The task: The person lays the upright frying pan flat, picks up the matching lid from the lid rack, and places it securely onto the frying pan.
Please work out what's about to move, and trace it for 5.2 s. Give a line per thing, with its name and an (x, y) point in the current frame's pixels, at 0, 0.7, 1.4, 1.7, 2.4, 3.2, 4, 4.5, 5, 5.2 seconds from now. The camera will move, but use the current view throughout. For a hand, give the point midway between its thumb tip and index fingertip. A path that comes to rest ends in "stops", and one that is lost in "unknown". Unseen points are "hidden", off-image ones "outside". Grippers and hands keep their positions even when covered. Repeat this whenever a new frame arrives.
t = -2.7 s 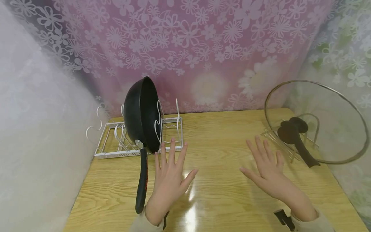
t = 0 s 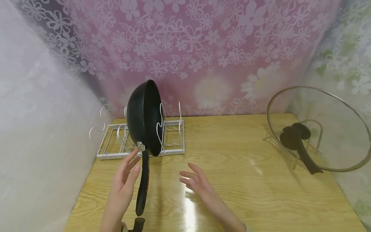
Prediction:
black frying pan: (145, 120) (145, 120) (145, 120) (145, 120) (145, 119) (146, 119) (146, 119) (144, 116) (143, 112) (142, 110)
left hand: (144, 157) (144, 154) (148, 154) (153, 154) (154, 151) (154, 153) stops
right hand: (193, 170) (171, 176) (153, 181) (147, 183) (143, 182) (142, 189) (144, 194) (144, 196) (144, 200) (144, 202)

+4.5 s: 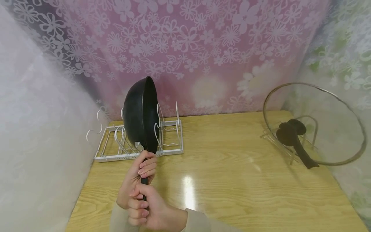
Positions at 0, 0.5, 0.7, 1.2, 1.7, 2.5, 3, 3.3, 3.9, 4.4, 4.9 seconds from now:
black frying pan: (141, 117) (140, 112) (139, 110) (136, 106) (133, 100) (129, 94) (129, 90) (134, 90) (142, 90) (146, 88) (151, 92)
left hand: (154, 155) (154, 155) (154, 155) (155, 153) (152, 156) (154, 159) (155, 160) (158, 160) (163, 161) (167, 164) (169, 162)
right hand: (143, 196) (143, 200) (144, 202) (146, 206) (145, 210) (147, 214) (147, 216) (148, 216) (154, 217) (156, 219) (161, 220)

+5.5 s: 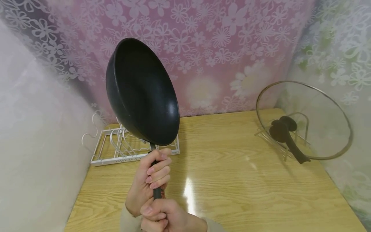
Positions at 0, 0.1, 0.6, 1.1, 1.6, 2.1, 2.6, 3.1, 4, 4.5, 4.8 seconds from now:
black frying pan: (144, 95) (143, 95) (143, 96) (150, 99) (149, 102) (148, 102) (146, 106) (151, 108) (157, 112) stops
left hand: (165, 159) (165, 159) (165, 158) (168, 155) (167, 154) (166, 154) (163, 154) (163, 154) (162, 154) (160, 152) (159, 151)
right hand: (159, 214) (159, 215) (159, 215) (160, 210) (159, 211) (157, 212) (154, 214) (151, 215) (144, 217) (143, 213) (137, 216)

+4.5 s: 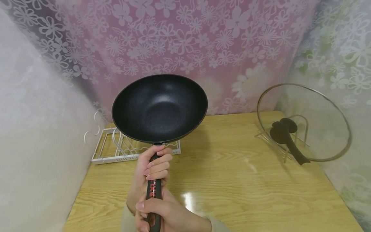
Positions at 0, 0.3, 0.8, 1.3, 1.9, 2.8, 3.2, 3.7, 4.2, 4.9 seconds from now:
black frying pan: (160, 111) (160, 110) (164, 110) (163, 111) (165, 111) (165, 112) (167, 112) (175, 113) (185, 116) (203, 126)
left hand: (165, 150) (163, 149) (163, 148) (163, 149) (163, 149) (163, 151) (162, 152) (165, 154) (171, 158) (182, 167)
right hand: (148, 209) (142, 212) (156, 207) (193, 159) (219, 93) (212, 95) (216, 98) (225, 101) (238, 106) (255, 123)

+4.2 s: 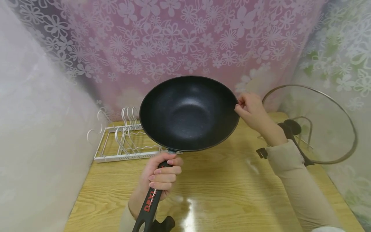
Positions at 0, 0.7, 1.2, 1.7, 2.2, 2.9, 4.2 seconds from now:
black frying pan: (189, 116) (206, 126) (213, 134) (224, 144) (229, 152) (231, 160) (229, 162)
left hand: (175, 158) (185, 167) (190, 176) (198, 179) (198, 183) (199, 181) (193, 176)
right hand: (242, 107) (259, 124) (266, 137) (276, 153) (277, 169) (276, 179) (269, 188)

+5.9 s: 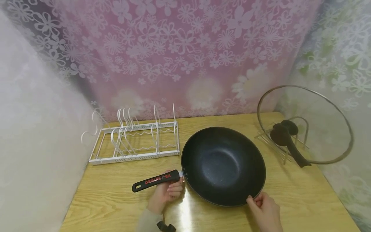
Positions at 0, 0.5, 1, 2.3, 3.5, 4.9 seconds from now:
left hand: (181, 175) (185, 184) (186, 180) (227, 134) (267, 125) (276, 134)
right hand: (255, 198) (257, 198) (266, 185) (301, 140) (291, 138) (285, 142)

